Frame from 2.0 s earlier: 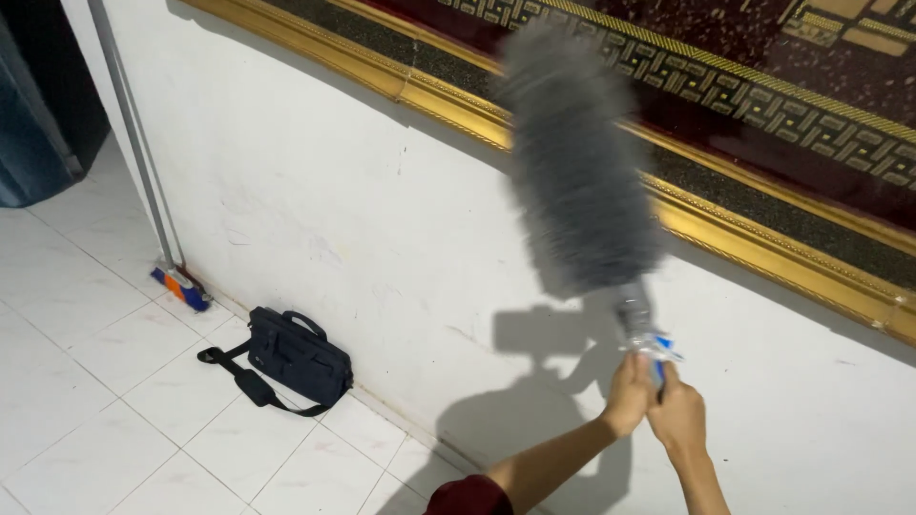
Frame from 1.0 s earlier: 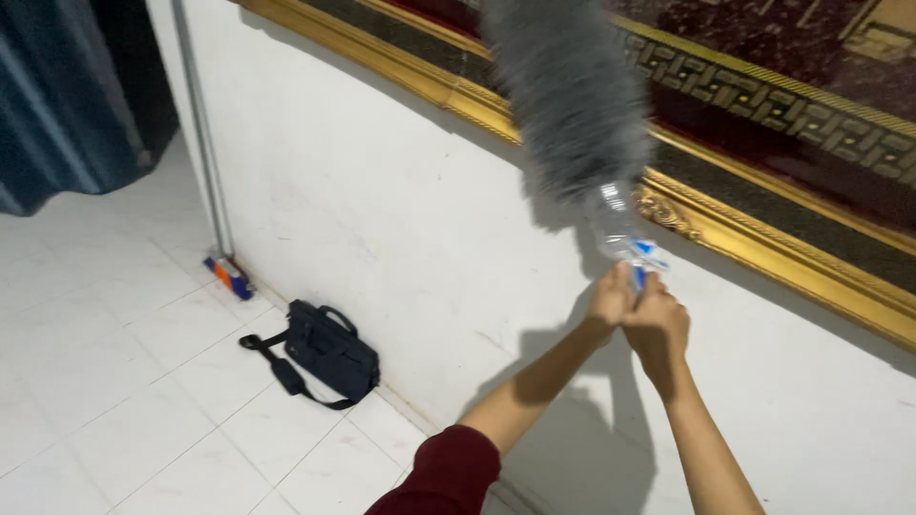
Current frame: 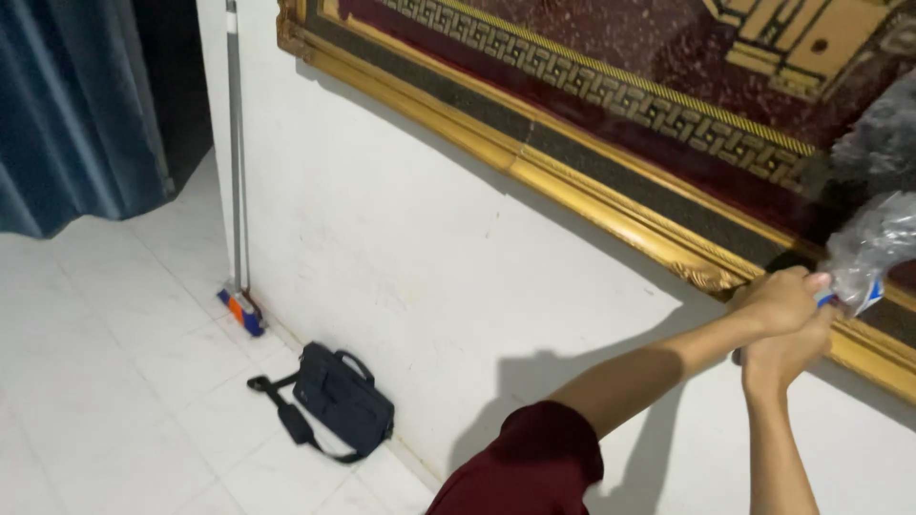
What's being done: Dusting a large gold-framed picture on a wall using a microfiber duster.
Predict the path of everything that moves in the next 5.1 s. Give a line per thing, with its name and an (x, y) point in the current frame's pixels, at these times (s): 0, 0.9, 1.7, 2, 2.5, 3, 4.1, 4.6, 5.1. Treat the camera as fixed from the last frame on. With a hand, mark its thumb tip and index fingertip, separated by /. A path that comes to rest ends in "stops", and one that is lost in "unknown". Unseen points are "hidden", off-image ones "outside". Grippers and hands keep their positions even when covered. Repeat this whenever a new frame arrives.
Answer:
gray microfiber duster with blue handle: (884, 193) (450, 83) (425, 64) (354, 153) outside (328, 106) (348, 81) outside (393, 52)
left hand: (824, 276)/(809, 290) (517, 174)/(536, 187) (482, 159)/(502, 166) (429, 193)/(452, 193) (511, 98)/(522, 117) (405, 154)/(428, 165) (411, 152)/(433, 163) (452, 91)/(472, 103) (463, 123)/(482, 136)
right hand: (792, 286)/(783, 306) (504, 186)/(528, 194) (465, 167)/(489, 162) (412, 190)/(437, 195) (475, 113)/(495, 127) (389, 162)/(409, 158) (396, 152)/(415, 150) (438, 110)/(459, 105) (447, 125)/(467, 120)

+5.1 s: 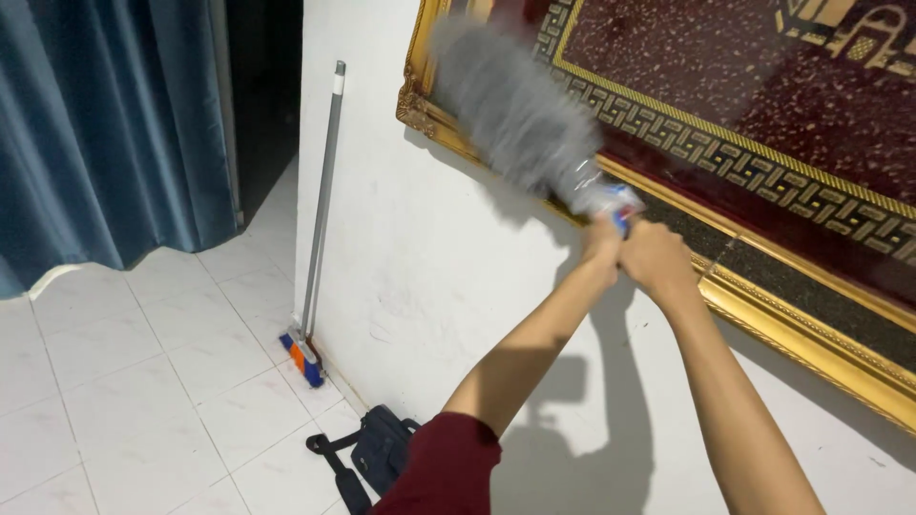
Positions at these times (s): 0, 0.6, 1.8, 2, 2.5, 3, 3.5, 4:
gray microfiber duster with blue handle: (541, 136) (535, 104) (511, 79) (625, 64) outside (557, 140) outside outside
left hand: (603, 211)/(619, 223) (629, 147)/(654, 164) (582, 166)/(601, 178) (688, 156)/(692, 183) (902, 197)/(866, 208) (641, 182)/(664, 202) outside (810, 57)/(844, 85)
right hand: (619, 230)/(636, 221) (674, 166)/(686, 159) (608, 198)/(617, 188) (711, 196)/(716, 189) (850, 208)/(841, 226) (680, 208)/(695, 199) outside (846, 88)/(867, 86)

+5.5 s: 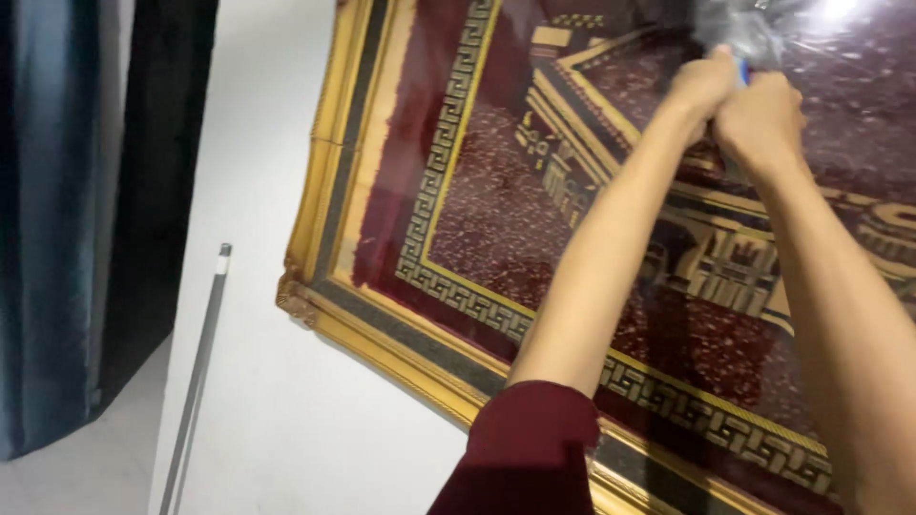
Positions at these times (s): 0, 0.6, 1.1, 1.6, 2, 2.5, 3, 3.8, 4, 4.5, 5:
gray microfiber duster with blue handle: (744, 26) (505, 156) (516, 20) (469, 4) (581, 37) (743, 84) (645, 207) (537, 342) (597, 314) outside (565, 202)
left hand: (729, 40)/(725, 75) (609, 152)/(639, 171) (581, 85)/(615, 119) (430, 68)/(456, 93) (447, 92)/(442, 108) (527, 198)/(504, 174) (551, 266)/(537, 235) (450, 235)/(449, 229) (449, 238)/(445, 220) (466, 279)/(449, 264) (556, 266)/(533, 243)
right hand: (731, 67)/(742, 93) (673, 176)/(652, 156) (630, 87)/(658, 54) (583, 36)/(602, 11) (643, 36)/(660, 25) (867, 179)/(909, 179) outside (656, 462)/(691, 466) (738, 459)/(780, 461) outside (664, 328)/(695, 328)

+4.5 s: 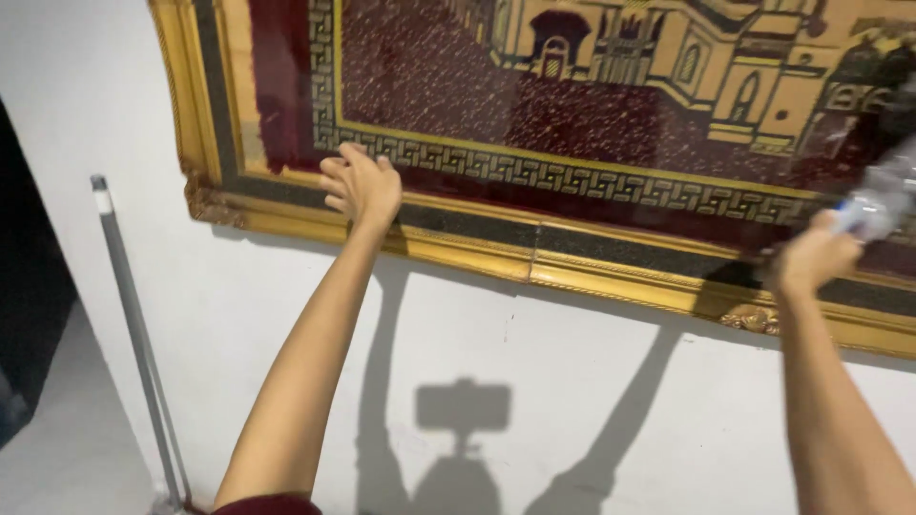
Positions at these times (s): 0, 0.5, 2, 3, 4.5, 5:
gray microfiber duster with blue handle: (890, 179) (465, 38) hidden outside (562, 116) (674, 64)
left hand: (383, 162)/(359, 151) (476, 116)/(446, 97) outside (385, 78)/(373, 71) (494, 160)/(462, 142) (583, 137)/(549, 102)
right hand: (823, 214)/(816, 225) (587, 148)/(613, 138) unknown

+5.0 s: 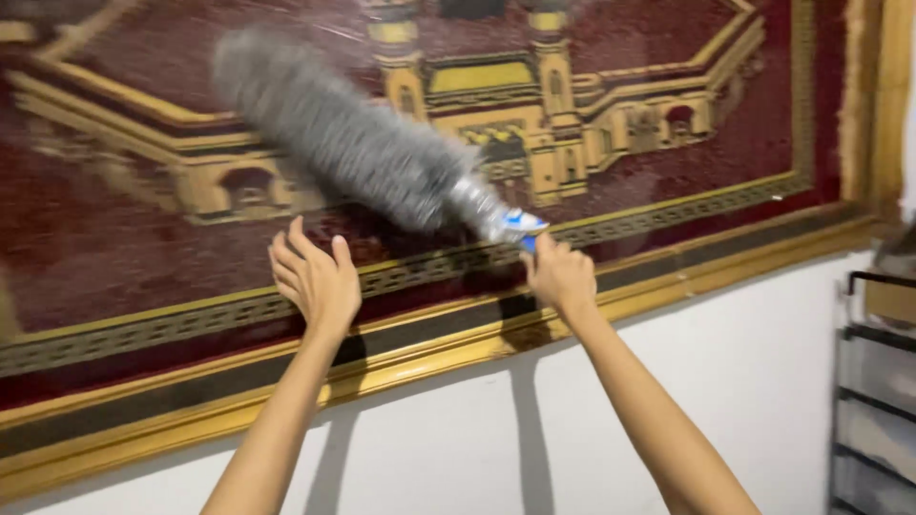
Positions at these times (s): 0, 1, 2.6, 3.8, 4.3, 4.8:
gray microfiber duster with blue handle: (394, 160) (536, 4) (681, 89) (662, 240) (589, 363) (778, 389)
left hand: (341, 240)/(295, 221) (548, 133)/(515, 104) unknown
right hand: (524, 253)/(546, 247) (607, 90)/(624, 92) (696, 155)/(716, 162) (722, 373)/(728, 370) (741, 485)/(732, 463) outside

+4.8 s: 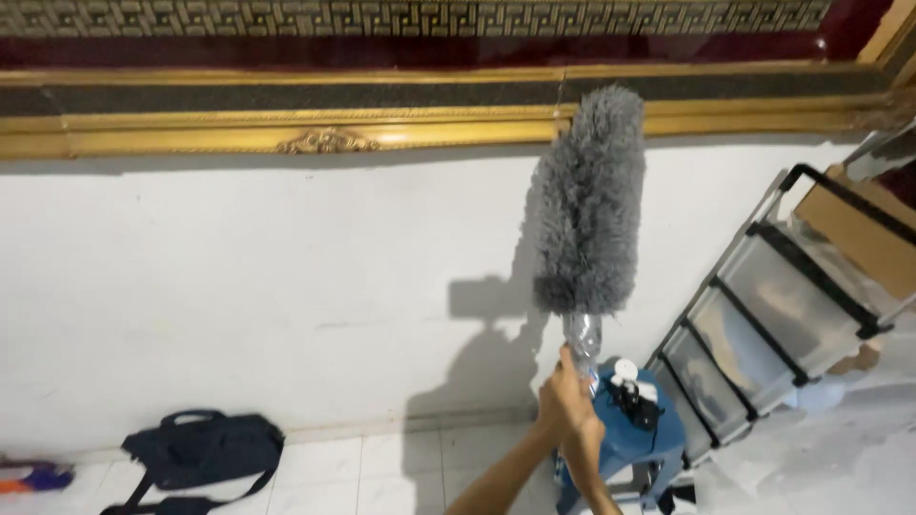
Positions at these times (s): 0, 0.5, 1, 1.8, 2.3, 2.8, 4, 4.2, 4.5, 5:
gray microfiber duster with blue handle: (587, 250) (380, 332) (631, 308) (671, 260) (622, 273) (758, 259) (398, 269) (256, 290) outside (26, 431)
left hand: (584, 381)/(565, 352) (469, 396)/(435, 386) (649, 402)/(615, 386) (633, 332)/(668, 356) (656, 368)/(665, 380) (711, 355)/(734, 375) (391, 355)/(399, 398) (261, 386)/(286, 427) (101, 425)/(152, 461) (213, 479)/(234, 492)
right hand: (561, 407)/(574, 386) (477, 431)/(482, 414) (639, 427)/(627, 448) (673, 367)/(658, 372) (688, 400)/(666, 411) (749, 352)/(731, 373) (401, 368)/(383, 398) (283, 391)/(278, 416) (100, 452)/(119, 476) outside

